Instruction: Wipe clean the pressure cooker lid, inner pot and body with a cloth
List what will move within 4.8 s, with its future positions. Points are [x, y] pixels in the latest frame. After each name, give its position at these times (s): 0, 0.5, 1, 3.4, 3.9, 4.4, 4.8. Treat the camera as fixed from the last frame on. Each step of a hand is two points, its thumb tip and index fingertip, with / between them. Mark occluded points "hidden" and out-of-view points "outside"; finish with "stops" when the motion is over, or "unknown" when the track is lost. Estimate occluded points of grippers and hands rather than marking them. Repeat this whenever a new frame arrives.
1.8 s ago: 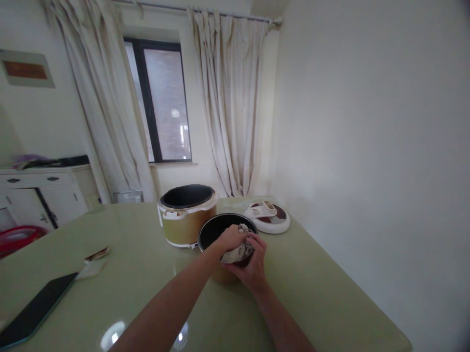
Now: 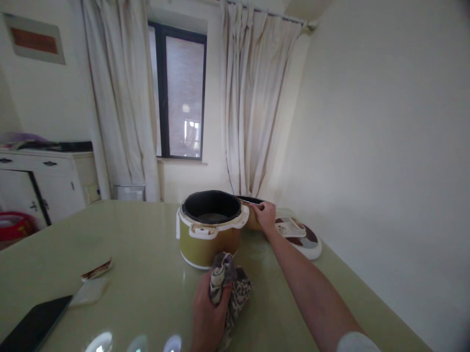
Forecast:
gold inner pot with black lining: [251, 213] [256, 213] [288, 222] stops
grey patterned cloth: [231, 289] [230, 292] [259, 312] [229, 313] [223, 310] [212, 302] [278, 303]
gold and white pressure cooker body: [211, 229] [211, 229] [211, 229] [237, 255] [243, 256] stops
left hand: [226, 281]/[219, 272] [224, 280]/[218, 272] [244, 292]/[246, 281] unknown
right hand: [252, 200]/[257, 208] [248, 213]/[252, 217] outside/[255, 279] [225, 335]/[236, 297] [209, 339]/[205, 303] [204, 321]/[200, 299] [278, 318]/[276, 288]

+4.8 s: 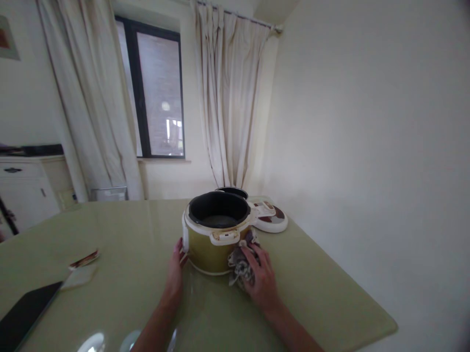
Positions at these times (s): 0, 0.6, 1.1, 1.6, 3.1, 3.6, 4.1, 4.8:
grey patterned cloth: [243, 260] [213, 271] [247, 256] [247, 251] [199, 268] [179, 244] [237, 262] [184, 265]
right hand: [243, 271]/[241, 249] [212, 285]/[205, 267] [250, 253]/[254, 234] [250, 249]/[257, 234] [184, 279]/[182, 271] [159, 252]/[161, 248] [234, 271]/[232, 255] [175, 273]/[174, 266]

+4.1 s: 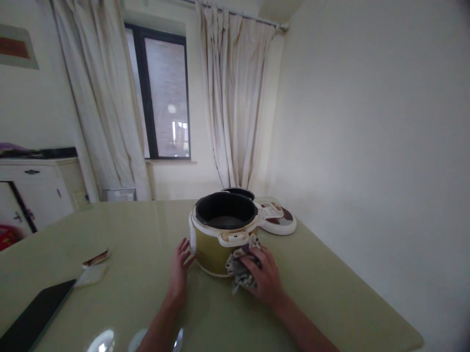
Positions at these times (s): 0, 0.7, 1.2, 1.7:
grey patterned cloth: [245, 264] [192, 266] [255, 253] [259, 248]
right hand: [241, 273]/[240, 256] [183, 274]/[182, 266] [259, 252]/[263, 236] [262, 237]/[258, 230]

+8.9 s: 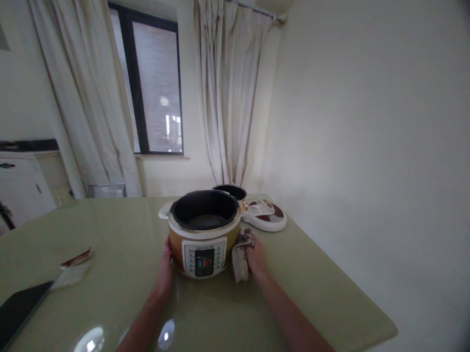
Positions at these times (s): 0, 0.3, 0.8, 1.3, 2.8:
grey patterned cloth: [242, 252] [239, 240] [235, 260] [185, 256] [194, 287]
left hand: [166, 242]/[171, 233] [171, 241]/[172, 231] [171, 241]/[174, 232] [164, 248]/[176, 243] [153, 241]/[171, 235]
right hand: [242, 240]/[241, 236] [243, 231]/[246, 220] [237, 254]/[242, 240] [159, 266]/[160, 256] [181, 297]/[183, 294]

